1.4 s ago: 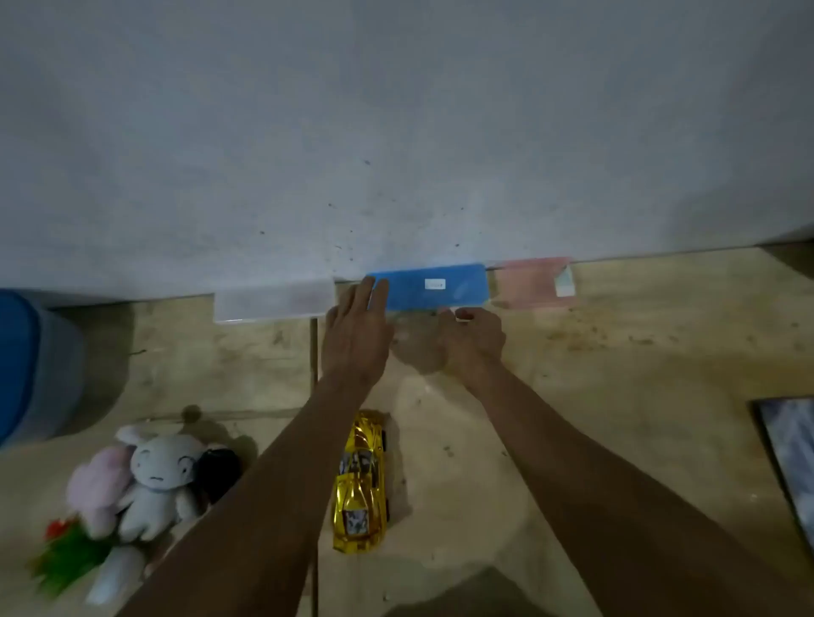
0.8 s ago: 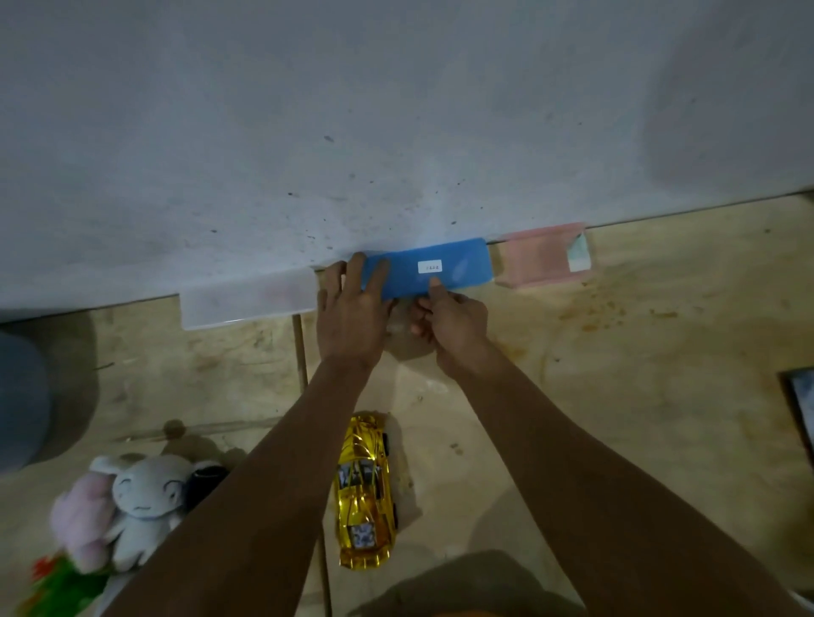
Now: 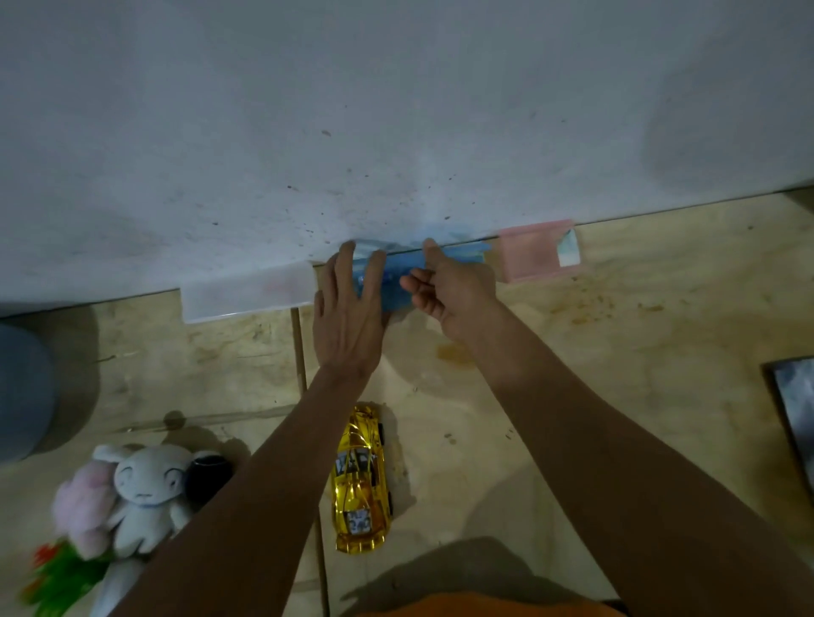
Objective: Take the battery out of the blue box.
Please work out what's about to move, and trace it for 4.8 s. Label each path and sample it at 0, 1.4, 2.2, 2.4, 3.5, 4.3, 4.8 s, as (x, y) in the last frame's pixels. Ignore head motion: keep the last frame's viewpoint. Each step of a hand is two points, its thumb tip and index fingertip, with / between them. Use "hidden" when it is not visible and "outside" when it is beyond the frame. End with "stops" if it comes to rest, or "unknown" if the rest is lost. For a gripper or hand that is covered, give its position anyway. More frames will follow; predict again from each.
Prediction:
blue plastic box: (422, 267) (422, 263) (423, 270) (424, 269) (420, 286) (424, 265) (424, 263)
bunch of blue batteries: hidden (387, 307) (438, 332) (430, 329) (441, 336) stops
left hand: (380, 309)/(372, 253) (380, 319)/(369, 239) (391, 328)/(369, 238) (391, 329)/(370, 237) (387, 323)/(374, 269) (384, 297)/(378, 270) (281, 347)/(273, 304)
right hand: (425, 243)/(419, 265) (382, 297)/(387, 293) (445, 345)/(444, 336) (432, 336)/(445, 332) (453, 295)/(460, 257) (455, 283)/(458, 264) (359, 325)/(360, 309)

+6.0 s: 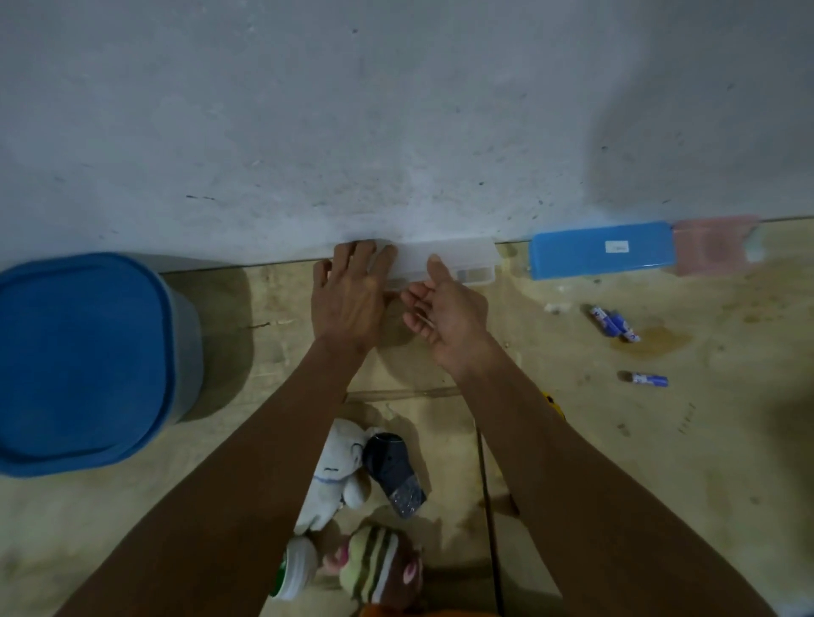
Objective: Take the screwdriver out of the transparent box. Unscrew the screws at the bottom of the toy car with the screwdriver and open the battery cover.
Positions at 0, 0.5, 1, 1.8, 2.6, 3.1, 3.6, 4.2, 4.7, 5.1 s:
transparent plastic box: (427, 262) (417, 296) (426, 283) (425, 281) (436, 289) stops
gold toy car: (552, 407) (552, 407) (552, 407) (552, 407) (552, 407) (545, 457) (690, 578) outside outside outside
red and clear screwdriver: hidden hidden (412, 306) (431, 274) (680, 410) (745, 465) outside outside outside outside
left hand: (381, 296)/(379, 255) (385, 328)/(376, 271) (388, 334)/(366, 253) (390, 326)/(361, 245) (586, 462)/(547, 395) (593, 501)/(584, 444) outside/(705, 534) outside/(676, 586) outside outside
right hand: (428, 264)/(417, 284) (427, 265)/(431, 283) (429, 304)/(421, 297) (446, 287)/(441, 266) (687, 402)/(667, 396) (754, 458)/(727, 456) outside outside outside unknown

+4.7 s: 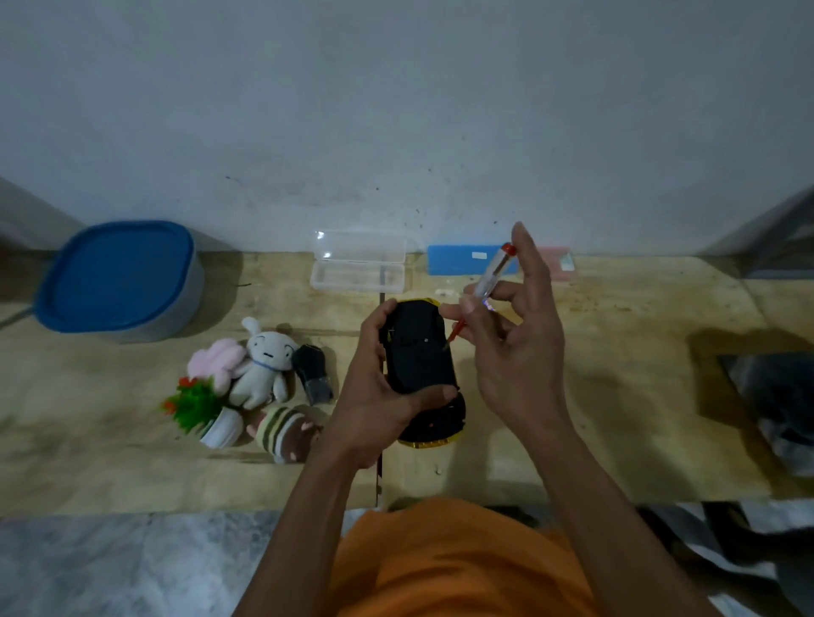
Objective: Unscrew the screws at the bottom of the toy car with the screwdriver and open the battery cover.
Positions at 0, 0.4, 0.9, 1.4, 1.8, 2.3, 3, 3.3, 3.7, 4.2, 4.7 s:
gold toy car: (422, 371) (420, 350) (441, 338) (441, 336) (439, 335) (430, 324) (419, 327) (418, 329) (422, 330) (426, 329) (414, 335)
red and clear screwdriver: (480, 294) (481, 261) (505, 260) (506, 257) (499, 258) (473, 245) (462, 249) (459, 247) (464, 247) (469, 238) (433, 297)
black battery cover: (421, 366) (420, 344) (441, 334) (442, 332) (440, 329) (430, 319) (419, 323) (418, 325) (423, 328) (426, 327) (412, 333)
left hand: (456, 398)/(405, 302) (454, 381)/(405, 277) (473, 373)/(431, 268) (473, 370)/(431, 264) (471, 369)/(429, 265) (458, 359)/(420, 254) (449, 362)/(409, 254) (448, 364)/(410, 257) (452, 374)/(417, 259) (449, 385)/(415, 258) (437, 388)/(402, 266)
right hand: (474, 291)/(523, 228) (474, 261)/(522, 205) (501, 252)/(553, 204) (501, 253)/(553, 207) (494, 257)/(541, 209) (463, 257)/(494, 192) (454, 254)/(483, 191) (449, 248)/(479, 187) (452, 259)/(475, 195) (459, 244)/(491, 169) (423, 305)/(403, 300)

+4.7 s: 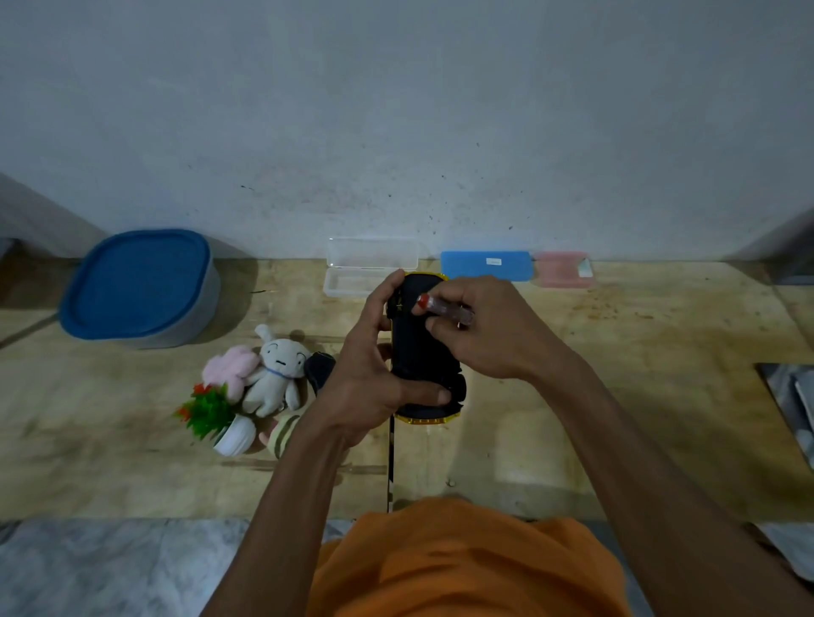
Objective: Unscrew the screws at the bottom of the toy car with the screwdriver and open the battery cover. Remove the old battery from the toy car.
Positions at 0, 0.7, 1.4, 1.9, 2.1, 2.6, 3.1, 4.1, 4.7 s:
gold toy car: (425, 349) (424, 370) (435, 349) (443, 349) (444, 350) (446, 361) (445, 369) (412, 396) (424, 394)
red and clear screwdriver: (445, 309) (462, 330) (553, 296) (521, 334) (524, 333) (543, 369) (541, 372) (532, 384) (532, 384)
black battery cover: (422, 346) (424, 368) (507, 338) (486, 382) (486, 380) (483, 380) (483, 380) hidden hidden
blue AA battery: hidden hidden (432, 336) (440, 337) (441, 339) (444, 348) (442, 356) (409, 378) (454, 361)
blue AA battery: hidden hidden (434, 347) (442, 347) (443, 347) (445, 359) (444, 366) (409, 394) (421, 389)
blue AA battery: hidden hidden (435, 357) (444, 356) (445, 357) (447, 368) (445, 377) (411, 407) (423, 402)
left hand: (449, 403)/(413, 277) (450, 424)/(414, 303) (454, 384)/(420, 299) (462, 381)/(424, 304) (463, 383)/(424, 306) (465, 396)/(429, 314) (464, 410)/(427, 317) (427, 443)/(395, 339) (433, 447)/(405, 336)
right hand: (434, 317)/(414, 312) (435, 344)/(440, 333) (518, 326)/(518, 326) (495, 368)/(494, 366) (498, 363)/(498, 368) (522, 382)/(527, 380) (496, 343)/(494, 340) (429, 377)/(427, 371) (426, 354)/(423, 358)

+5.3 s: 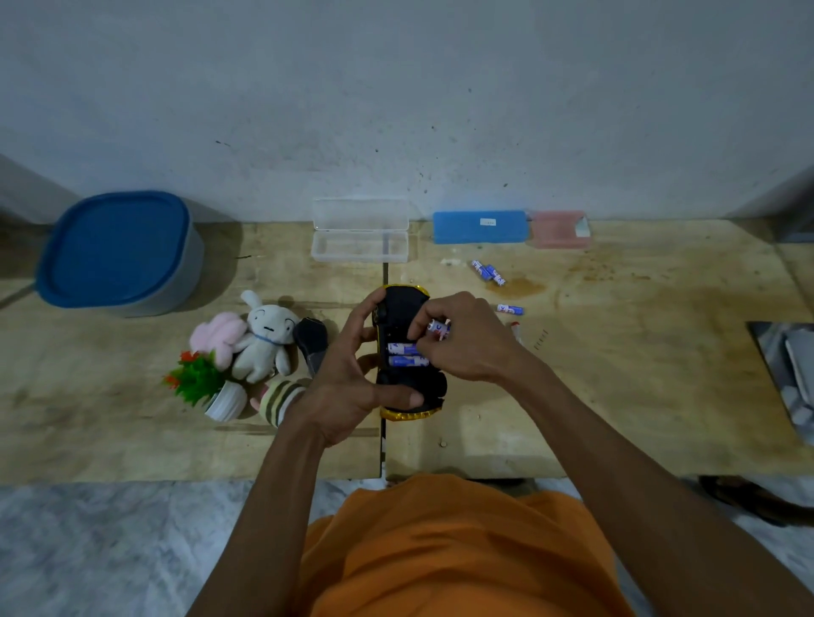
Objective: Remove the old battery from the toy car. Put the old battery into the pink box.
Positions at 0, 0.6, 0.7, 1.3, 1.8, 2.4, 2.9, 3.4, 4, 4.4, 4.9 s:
gold toy car: (408, 352) (412, 354) (409, 351) (392, 345) (395, 340) (400, 356) (396, 361) (422, 349) (416, 349) (415, 346) (395, 329)
blue AA battery: (439, 328) (429, 324) (428, 330) (461, 328) (463, 342) (456, 348) (488, 349) (514, 354) (509, 353) (531, 387) hidden
blue AA battery: (403, 349) (397, 345) (396, 345) hidden hidden hidden (479, 346) (511, 354) (507, 354) hidden hidden
blue AA battery: (408, 361) (411, 362) (405, 359) (392, 355) (398, 351) (397, 358) (452, 324) hidden hidden hidden hidden
left hand: (420, 407)/(393, 295) (425, 409)/(401, 295) (421, 407)/(395, 294) (405, 402)/(372, 293) (412, 397)/(378, 288) (414, 409)/(381, 305) (411, 407)/(379, 311) (437, 377)/(417, 304) (427, 384)/(411, 310) (424, 384)/(404, 307) (496, 268)/(477, 241)
right hand: (425, 338)/(412, 341) (399, 336)/(401, 339) (395, 339)/(392, 342) (418, 311)/(416, 335) (424, 350)/(413, 353) (415, 339)/(413, 345) (463, 313)/(458, 317) (499, 316)/(503, 325) (495, 313)/(499, 324) (507, 342)/(518, 348) (585, 267)/(594, 269)

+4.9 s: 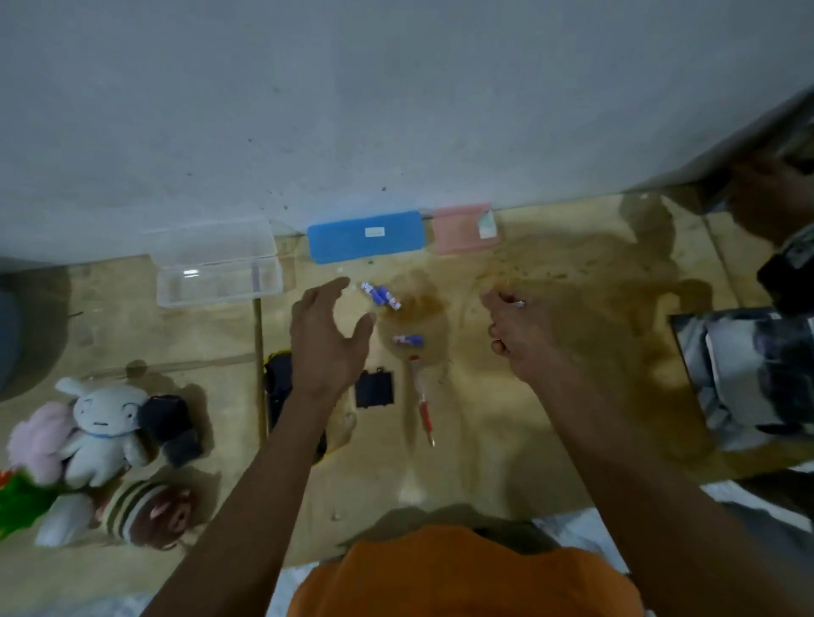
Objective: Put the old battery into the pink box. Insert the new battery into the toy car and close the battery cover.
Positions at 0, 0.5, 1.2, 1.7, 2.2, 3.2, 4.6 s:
pink plastic box: (464, 229) (468, 222) (474, 216) (469, 209) (467, 214) (468, 224) (462, 230)
gold toy car: (282, 388) (282, 388) (282, 388) (282, 388) (282, 388) (282, 388) (299, 397)
blue AA battery: hidden hidden (489, 238) (473, 232) (445, 237) stops
blue AA battery: hidden hidden (487, 238) (472, 231) (453, 237) stops
left hand: (369, 316)/(344, 281) (452, 246)/(442, 220) (434, 247)/(445, 197) (428, 238)/(447, 183) (438, 247)/(445, 184) (455, 246)/(444, 230) (322, 395)/(273, 365)
right hand: (480, 294)/(488, 300) (470, 238)/(476, 244) (483, 208)/(486, 209) (484, 225)/(484, 214) (491, 220)/(490, 206) (488, 247)/(488, 231) (373, 306)/(388, 298)

